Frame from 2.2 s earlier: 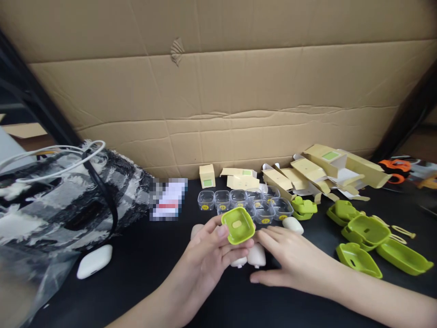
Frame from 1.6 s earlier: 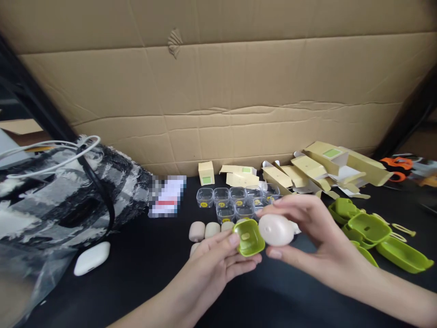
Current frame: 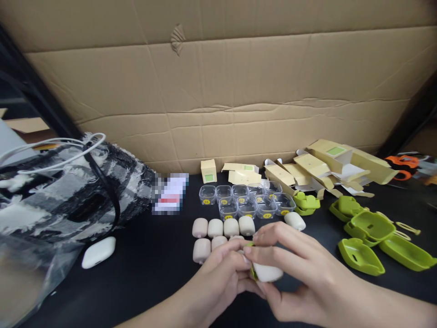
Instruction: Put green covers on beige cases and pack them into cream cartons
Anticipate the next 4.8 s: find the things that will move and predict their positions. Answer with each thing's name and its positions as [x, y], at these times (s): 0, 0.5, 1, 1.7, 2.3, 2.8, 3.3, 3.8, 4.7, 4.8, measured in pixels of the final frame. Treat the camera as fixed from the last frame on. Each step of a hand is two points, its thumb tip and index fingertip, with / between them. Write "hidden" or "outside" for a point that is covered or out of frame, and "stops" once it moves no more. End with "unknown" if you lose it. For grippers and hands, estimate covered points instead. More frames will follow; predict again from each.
green cover: [251, 262] [241, 247] [245, 249] [247, 246] [272, 255] [272, 210] [280, 210] [266, 236] [272, 225] [273, 227]
beige case: [268, 269] [246, 266] [248, 269] [250, 266] [260, 262] [258, 214] [264, 217] hidden hidden hidden
clear plastic container: [208, 194] [208, 194] [208, 194] [208, 194] [208, 194] [207, 193] [249, 227] [262, 258] [272, 239] [273, 240]
left hand: [259, 261]/[262, 254] [273, 287]/[252, 248] [273, 282]/[251, 259] [280, 292]/[257, 261] [280, 300]/[253, 233] [212, 193]/[212, 186] [253, 243]/[246, 213] [275, 271]/[256, 227] [210, 204]/[203, 186] [212, 208]/[206, 188]
right hand: [266, 272]/[244, 262] [271, 275]/[258, 259] [270, 275]/[264, 278] [273, 271]/[269, 271] [268, 285]/[264, 243] [272, 232]/[266, 199] [280, 228]/[279, 195] [272, 256]/[269, 231] [274, 226]/[272, 212] [265, 195]/[264, 188]

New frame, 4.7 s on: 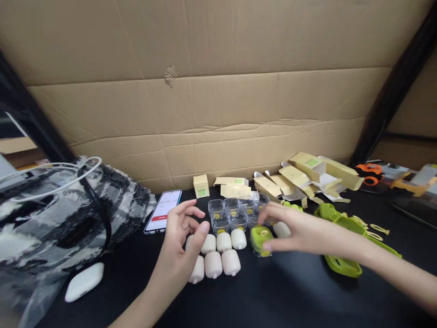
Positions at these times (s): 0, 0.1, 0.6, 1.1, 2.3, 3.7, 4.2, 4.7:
cream carton: [234, 188] [234, 188] [234, 183] [231, 201] [230, 222] [246, 250] [280, 299] [276, 290]
left hand: [202, 220]/[195, 203] [204, 224]/[198, 205] [213, 234]/[212, 216] [236, 256]/[219, 217] [234, 253]/[233, 223] [236, 276]/[213, 215] outside/[249, 285] outside/[251, 281]
right hand: [264, 237]/[261, 224] [254, 208]/[253, 201] [238, 174]/[238, 169] [242, 230]/[258, 208] [261, 285]/[248, 261] [279, 311]/[267, 285] [267, 235]/[265, 232] [267, 225]/[270, 231]

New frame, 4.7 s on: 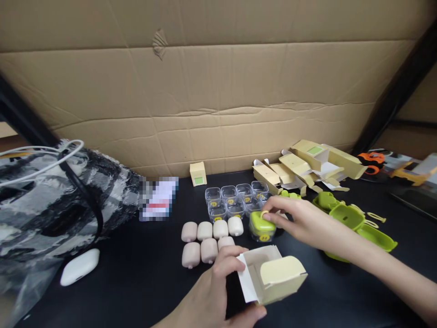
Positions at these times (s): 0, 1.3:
green cover: [262, 223] [257, 274]
right hand: [265, 213]/[267, 219] [283, 247]/[261, 245]

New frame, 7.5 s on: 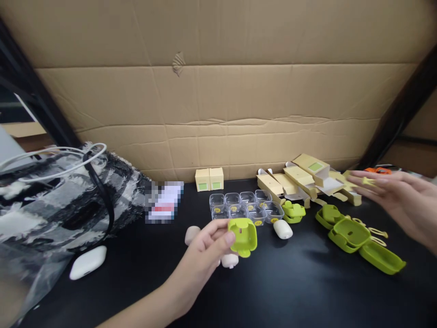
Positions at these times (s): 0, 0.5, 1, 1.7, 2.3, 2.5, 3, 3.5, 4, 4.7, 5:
green cover: [242, 237] [251, 213] [252, 218] [256, 228] [260, 239] [261, 240] [267, 241] [273, 254] [268, 249] [253, 235] [261, 249]
yellow loop strap: [367, 181] [325, 197] [277, 215] [265, 226] [265, 231] [265, 233] [266, 238] [269, 248] [266, 242] [251, 233] [256, 245]
left hand: [236, 228]/[242, 221] [248, 209]/[248, 211] [245, 214]/[246, 214] [253, 225]/[260, 224] [262, 237]/[268, 231] [262, 238]/[267, 230] [258, 232]/[270, 229] [268, 241]/[274, 234] [257, 238]/[269, 238] [242, 232]/[247, 222] [252, 252]/[253, 230]
right hand: [364, 178]/[351, 182] [270, 208]/[262, 204] [276, 219]/[266, 206] [275, 231]/[269, 226] [274, 241]/[263, 238] [277, 243]/[260, 239] [263, 234]/[264, 250] [257, 236]/[264, 246] [270, 219]/[264, 224] [284, 231]/[285, 225] [282, 240]/[282, 215]

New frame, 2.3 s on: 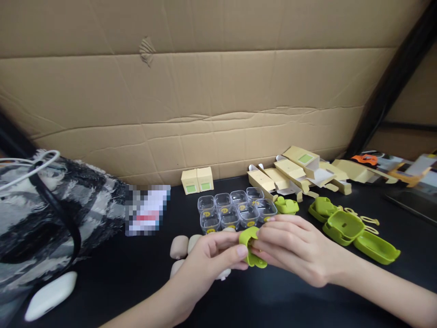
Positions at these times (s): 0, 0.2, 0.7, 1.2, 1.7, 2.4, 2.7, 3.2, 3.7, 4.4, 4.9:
green cover: [251, 248] [252, 249] [259, 253] [265, 271] [260, 265] [243, 247] [253, 261] [243, 281] [241, 279] [243, 283] [247, 267]
yellow loop strap: [257, 239] [257, 241] [257, 247] [261, 261] [257, 257] [240, 245] [247, 256] hidden hidden hidden hidden
off-white case: [275, 227] [275, 227] [275, 227] [275, 227] [278, 228] [280, 229] [273, 233] [260, 287] [257, 287] [262, 291] [258, 283]
left hand: [253, 247]/[261, 237] [254, 247]/[259, 235] [247, 243]/[261, 237] [257, 258]/[266, 244] [245, 253]/[260, 250] [229, 245]/[235, 231] [241, 268]/[243, 238] [248, 279]/[262, 259] [246, 271]/[262, 259] [248, 281]/[262, 276] [250, 279]/[266, 261]
right hand: [266, 251]/[254, 247] [269, 254]/[251, 249] [254, 243]/[257, 260] [248, 245]/[256, 255] [261, 224]/[256, 229] [278, 230]/[278, 224] [276, 249]/[274, 220] [269, 300]/[254, 279] [261, 308]/[244, 274] [260, 302]/[247, 287] [262, 320]/[239, 248]

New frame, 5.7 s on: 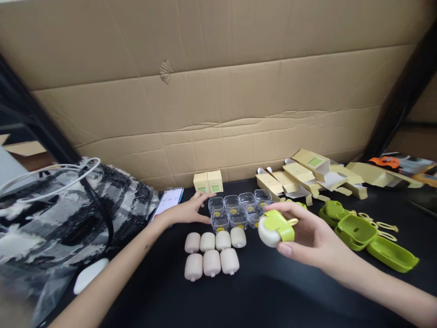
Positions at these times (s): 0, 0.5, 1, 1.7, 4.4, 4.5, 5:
green cover: [279, 226] [272, 220] [290, 286] [275, 285] [271, 240] [271, 240] hidden
yellow loop strap: [292, 221] [285, 214] [297, 278] [276, 277] hidden hidden hidden
off-white case: [268, 233] [263, 226] hidden hidden hidden hidden hidden
clear plastic container: [216, 204] [225, 231] [272, 293] [264, 292] hidden hidden hidden
cream carton: [311, 163] [311, 163] [311, 163] [311, 163] [243, 225] [238, 223] [253, 209]
left hand: [213, 215]/[215, 198] [223, 251]/[224, 223] [273, 327]/[260, 240] [273, 316]/[258, 224] [237, 218]/[220, 207] [243, 226]/[219, 210] [253, 254]/[232, 194]
right hand: [273, 245]/[266, 213] [272, 239]/[262, 206] [307, 305]/[278, 267] [284, 312]/[263, 278] [273, 281]/[258, 218] [270, 290]/[256, 216] [271, 239]/[261, 205]

